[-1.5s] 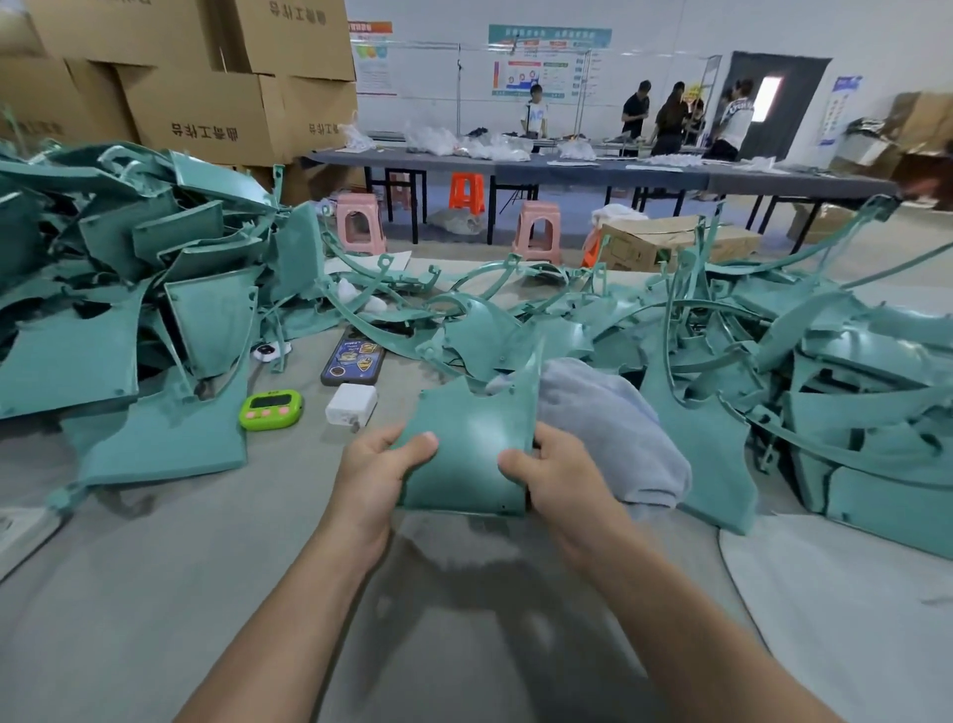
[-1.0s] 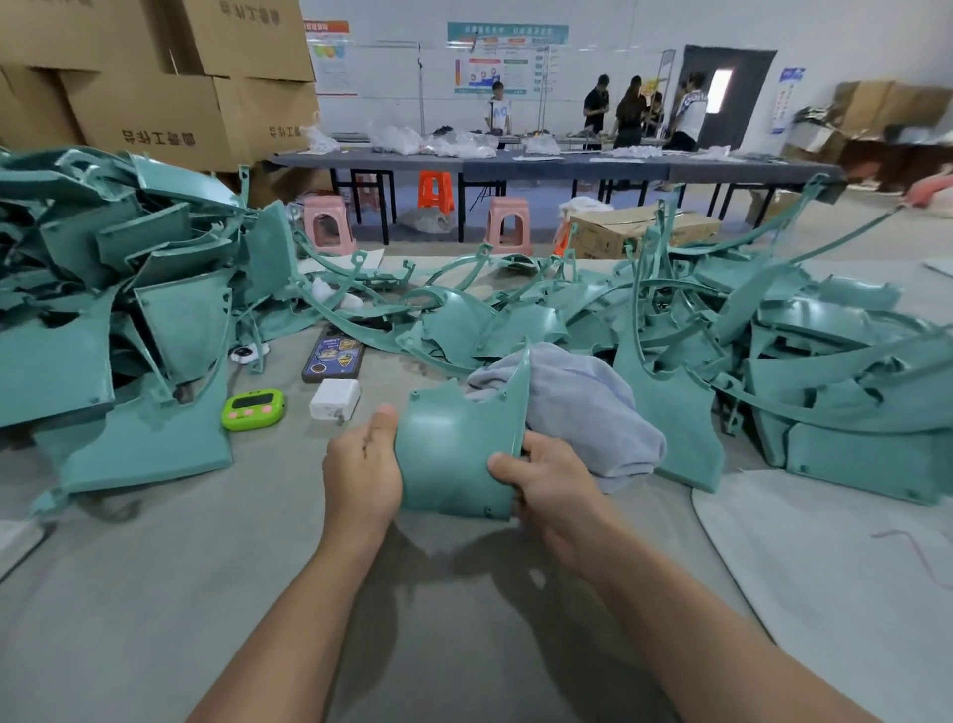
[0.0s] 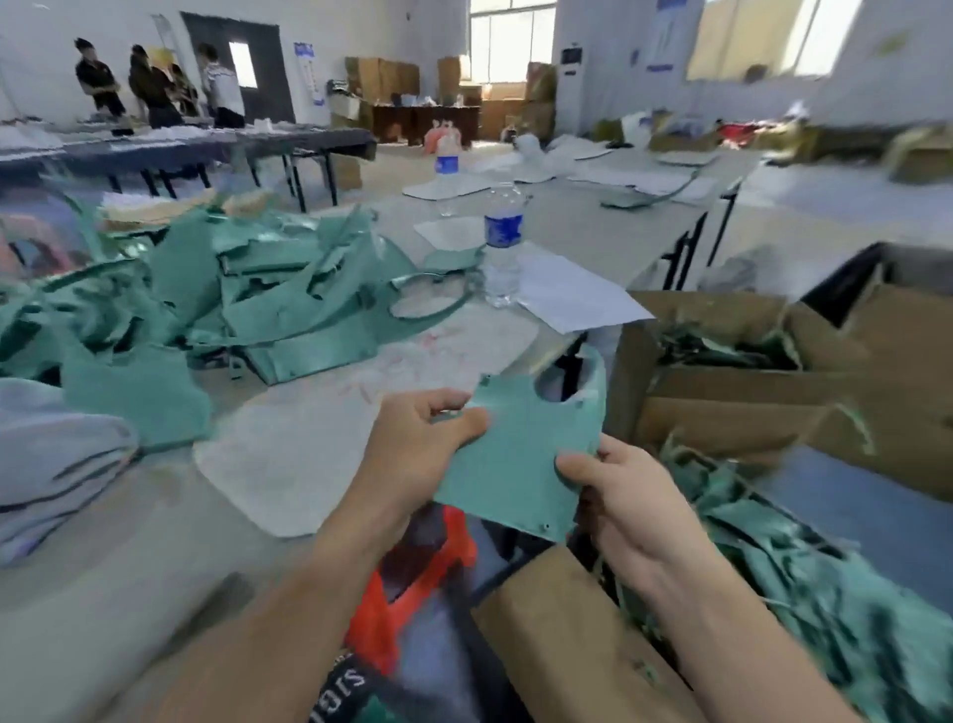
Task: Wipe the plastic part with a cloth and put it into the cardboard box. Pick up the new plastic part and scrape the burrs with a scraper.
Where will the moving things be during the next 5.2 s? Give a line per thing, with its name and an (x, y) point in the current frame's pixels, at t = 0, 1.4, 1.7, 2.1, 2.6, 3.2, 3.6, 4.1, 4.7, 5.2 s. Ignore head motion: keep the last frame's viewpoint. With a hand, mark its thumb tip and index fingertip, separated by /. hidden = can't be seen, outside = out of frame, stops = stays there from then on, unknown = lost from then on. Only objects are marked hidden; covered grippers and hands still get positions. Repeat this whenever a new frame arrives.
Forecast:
teal plastic part: (521, 455) outside hidden hidden hidden hidden hidden hidden hidden hidden
light blue cloth: (52, 462) (52, 462) (52, 462) (52, 462) (191, 416) (209, 354) (158, 369) stops
teal plastic part: hidden hidden hidden hidden hidden (4, 392) outside outside outside outside
left hand: (493, 421)/(494, 417) (663, 376)/(660, 396) (431, 308)/(415, 304) (0, 460)/(30, 425) outside outside outside outside outside outside
right hand: (554, 461)/(537, 440) (600, 441)/(586, 433) (411, 318)/(381, 324) (55, 427)/(11, 424) outside (109, 397)/(75, 361) outside/(26, 470) (24, 449)/outside outside (43, 390)/outside

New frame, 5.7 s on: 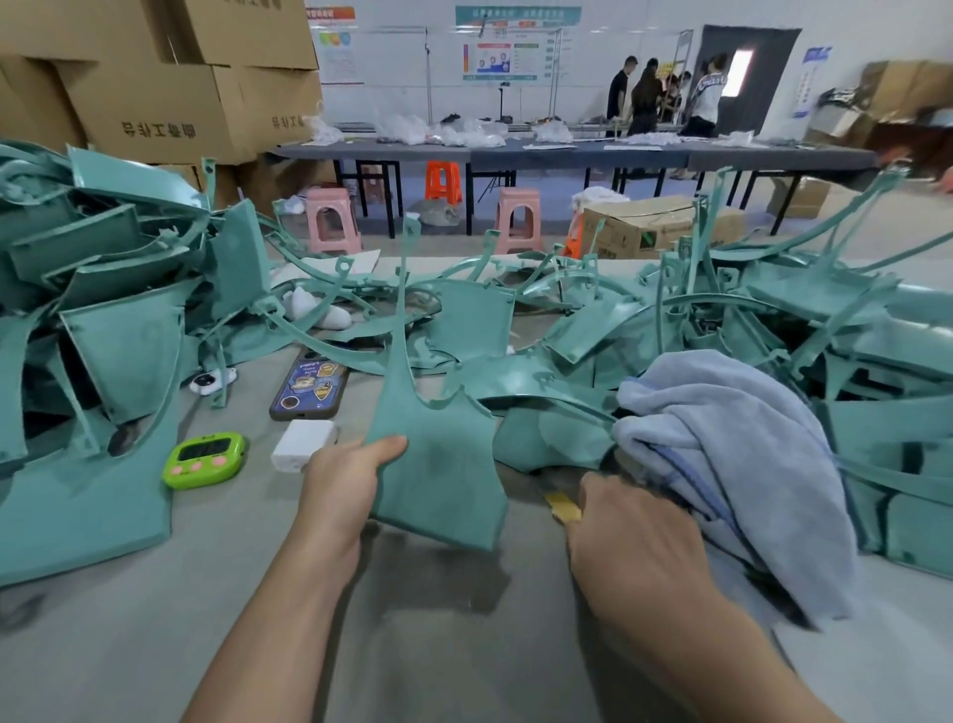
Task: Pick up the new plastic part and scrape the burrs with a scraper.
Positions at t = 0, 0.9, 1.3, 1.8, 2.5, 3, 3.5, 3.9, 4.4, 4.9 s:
teal plastic part: (441, 470) (472, 475) (484, 461) (443, 478) (446, 480) (450, 478) (450, 488) (447, 448) (458, 435) (460, 442)
yellow-handled scraper: (563, 507) (591, 455) (575, 446) (537, 460) (529, 509) (537, 493) (547, 464) (571, 435) (541, 424) (526, 446)
left hand: (403, 445)/(409, 445) (438, 451)/(444, 445) (449, 421)/(455, 437) (413, 439)/(423, 448) (422, 439)/(432, 448) (430, 437)/(440, 448) (428, 441)/(441, 452) (403, 411)/(397, 446) (410, 401)/(399, 445) (413, 408)/(404, 446)
right hand: (579, 495)/(579, 493) (602, 469)/(621, 488) (584, 461)/(603, 471) (549, 477)/(544, 498) (539, 516)/(508, 502) (544, 502)/(524, 518) (550, 487)/(553, 507) (561, 457)/(544, 482) (534, 452)/(523, 487) (525, 467)/(515, 502)

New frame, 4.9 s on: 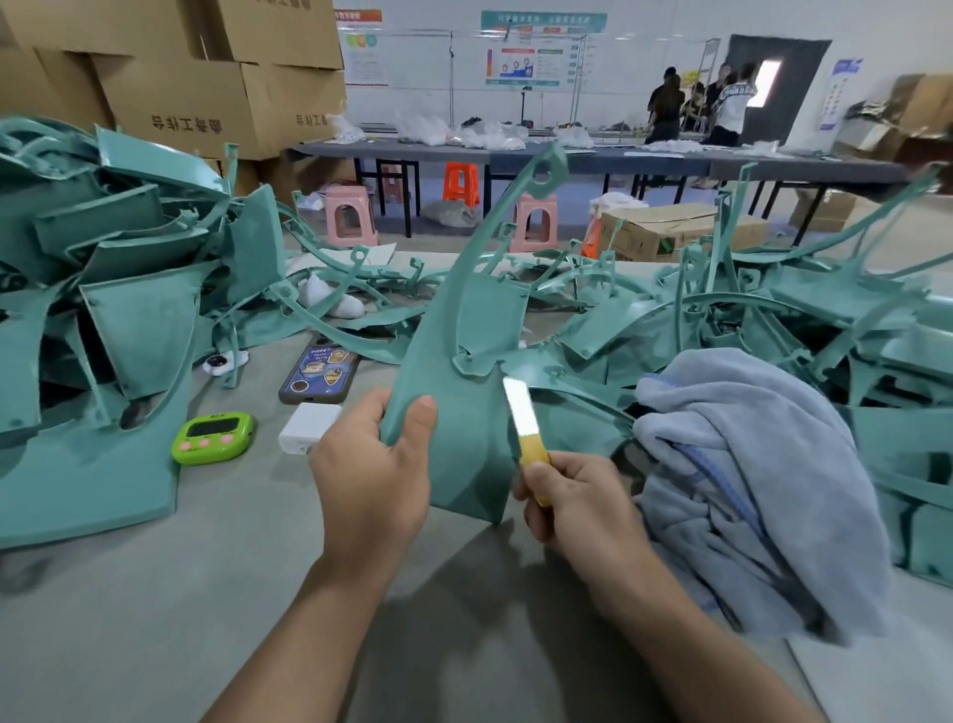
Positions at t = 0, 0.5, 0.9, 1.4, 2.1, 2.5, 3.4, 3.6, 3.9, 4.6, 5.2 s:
teal plastic part: (465, 432) (475, 432) (476, 434) (480, 434) (475, 431) (478, 437) (474, 529) (457, 550) (454, 554) (446, 585) (469, 563)
yellow-handled scraper: (532, 444) (556, 421) (548, 435) (561, 405) (547, 417) (543, 422) (578, 439) (555, 469) (574, 440) (554, 465) (533, 463)
left hand: (419, 396)/(407, 435) (429, 397)/(416, 433) (433, 399)/(415, 440) (440, 398)/(413, 449) (435, 395)/(412, 441) (437, 397)/(415, 446) (453, 455)/(474, 449) (447, 469)/(471, 459) (448, 478)/(470, 465) (448, 499)/(472, 490) (464, 480)/(468, 467)
right hand: (529, 465)/(518, 499) (543, 450)/(530, 479) (538, 459)/(524, 484) (560, 425)/(571, 471) (547, 435)/(556, 468) (546, 438)/(563, 476) (584, 450)/(582, 463) (570, 476)/(567, 496) (583, 453)/(587, 475) (564, 474)/(568, 503) (530, 495)/(512, 502)

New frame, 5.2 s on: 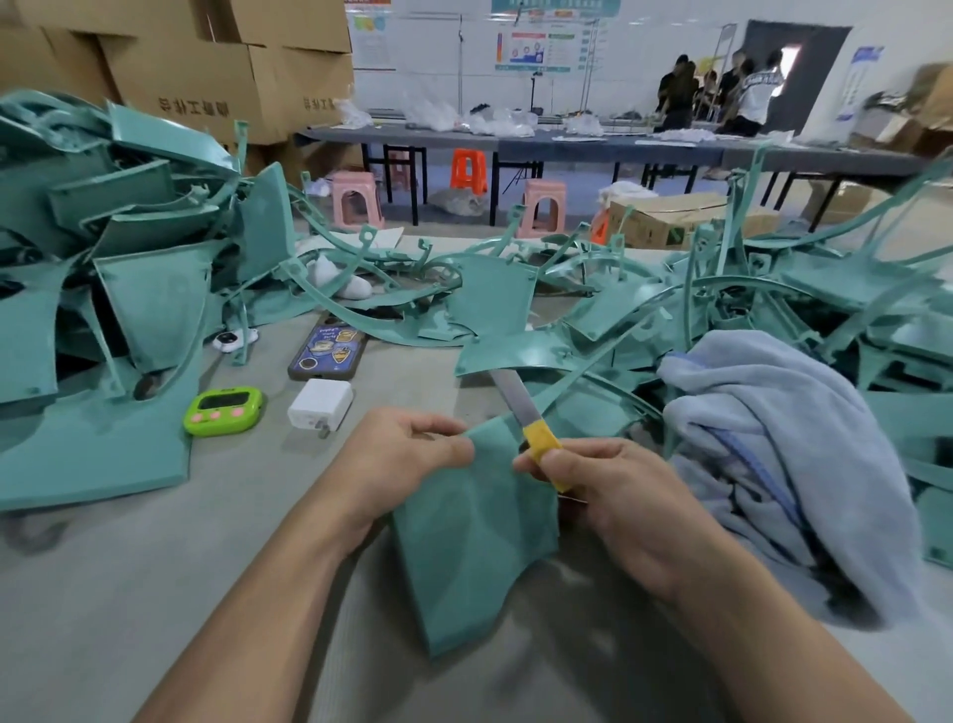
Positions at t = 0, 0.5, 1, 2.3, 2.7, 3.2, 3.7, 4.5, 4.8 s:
teal plastic part: (474, 529) (502, 438) (458, 402) (455, 381) (473, 394) (464, 395) (439, 378) (483, 464) (514, 445)
yellow-handled scraper: (538, 432) (580, 390) (540, 410) (671, 377) (599, 376) (672, 387) (649, 374) (598, 393) (637, 378)
left hand: (469, 450)/(473, 438) (502, 454)/(509, 430) (437, 414)/(463, 371) (445, 393)/(457, 354) (458, 408)/(477, 363) (451, 408)/(466, 363) (433, 392)/(448, 373) (472, 464)/(476, 449) (483, 453)/(511, 416)
right hand: (534, 463)/(516, 471) (566, 408)/(544, 407) (548, 423)/(536, 452) (662, 396)/(649, 429) (597, 397)/(617, 445) (666, 401)/(670, 445) (637, 400)/(625, 442) (594, 419)/(565, 429) (615, 398)/(598, 392)

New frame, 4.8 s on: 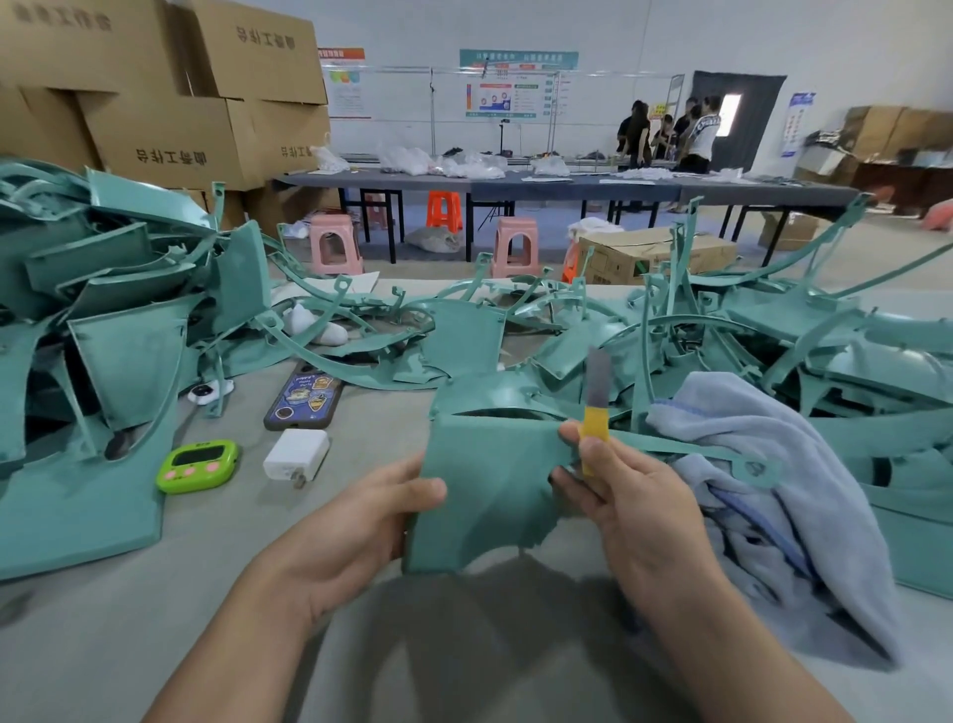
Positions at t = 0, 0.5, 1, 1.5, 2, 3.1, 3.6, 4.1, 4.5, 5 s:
teal plastic part: (484, 489) (465, 444) (368, 373) (495, 431) (484, 417) (471, 409) (480, 412) (486, 418) (468, 411) (345, 402)
yellow-handled scraper: (596, 419) (579, 419) (532, 457) (587, 418) (555, 435) (592, 429) (569, 428) (516, 484) (579, 438) (493, 578)
left hand: (453, 499)/(481, 460) (436, 474)/(443, 475) (346, 434)/(350, 416) (424, 486)/(456, 421) (417, 475)/(443, 415) (446, 457)/(428, 410) (456, 461)/(441, 408) (455, 465)/(435, 414) (436, 452)/(414, 405) (286, 409)/(294, 413)
right hand: (578, 438)/(560, 434) (568, 442)/(542, 438) (527, 480)/(507, 481) (576, 434)/(564, 418) (567, 453)/(560, 450) (595, 445)/(607, 490) (566, 450)/(590, 499) (528, 492)/(562, 534) (579, 458)/(590, 502) (583, 442)/(590, 492)

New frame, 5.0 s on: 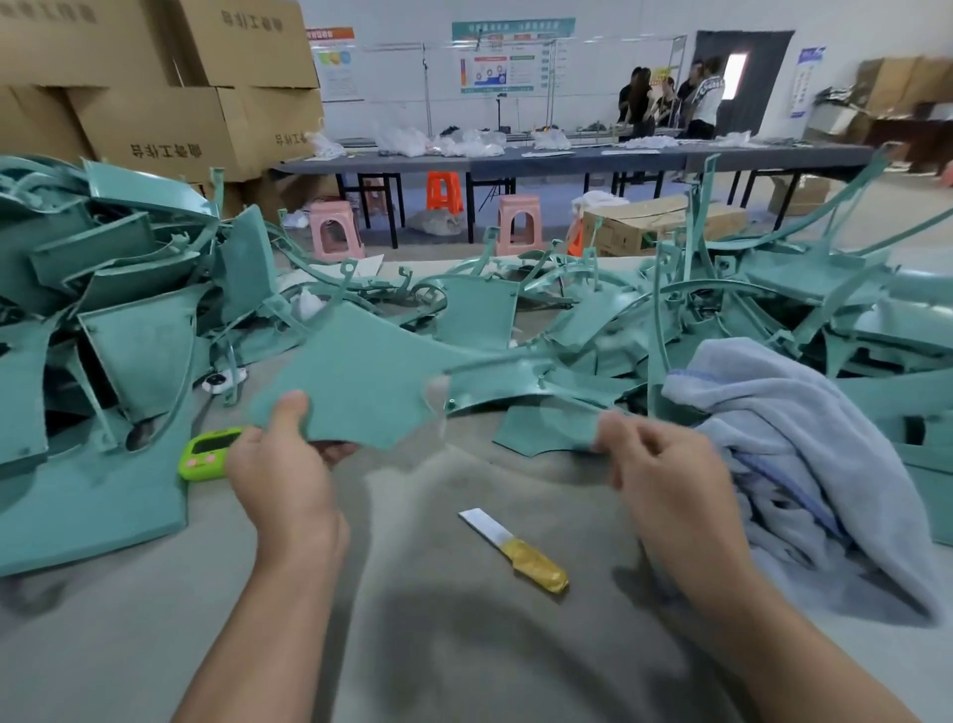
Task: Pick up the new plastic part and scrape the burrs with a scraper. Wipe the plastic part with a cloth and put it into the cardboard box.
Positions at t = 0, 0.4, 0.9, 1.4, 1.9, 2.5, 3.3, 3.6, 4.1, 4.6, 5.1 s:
teal plastic part: (357, 385) (455, 448) (476, 428) (433, 423) (455, 418) (431, 415) (420, 405) (413, 485) (740, 681) hidden hidden
left hand: (298, 394)/(307, 397) (408, 400)/(426, 404) (465, 431)/(470, 414) (398, 407)/(421, 421) (430, 409)/(436, 384) (369, 423)/(393, 439) (358, 360)/(358, 350) (361, 446)/(390, 424) (671, 599)/(704, 612) unknown
right hand: (603, 413)/(611, 464) (545, 462)/(527, 449) (531, 479)/(515, 489) (562, 500)/(538, 474) (536, 573)/(526, 581) (539, 483)/(547, 482) (585, 423)/(601, 443) (665, 405)/(642, 393) outside/(815, 626) unknown

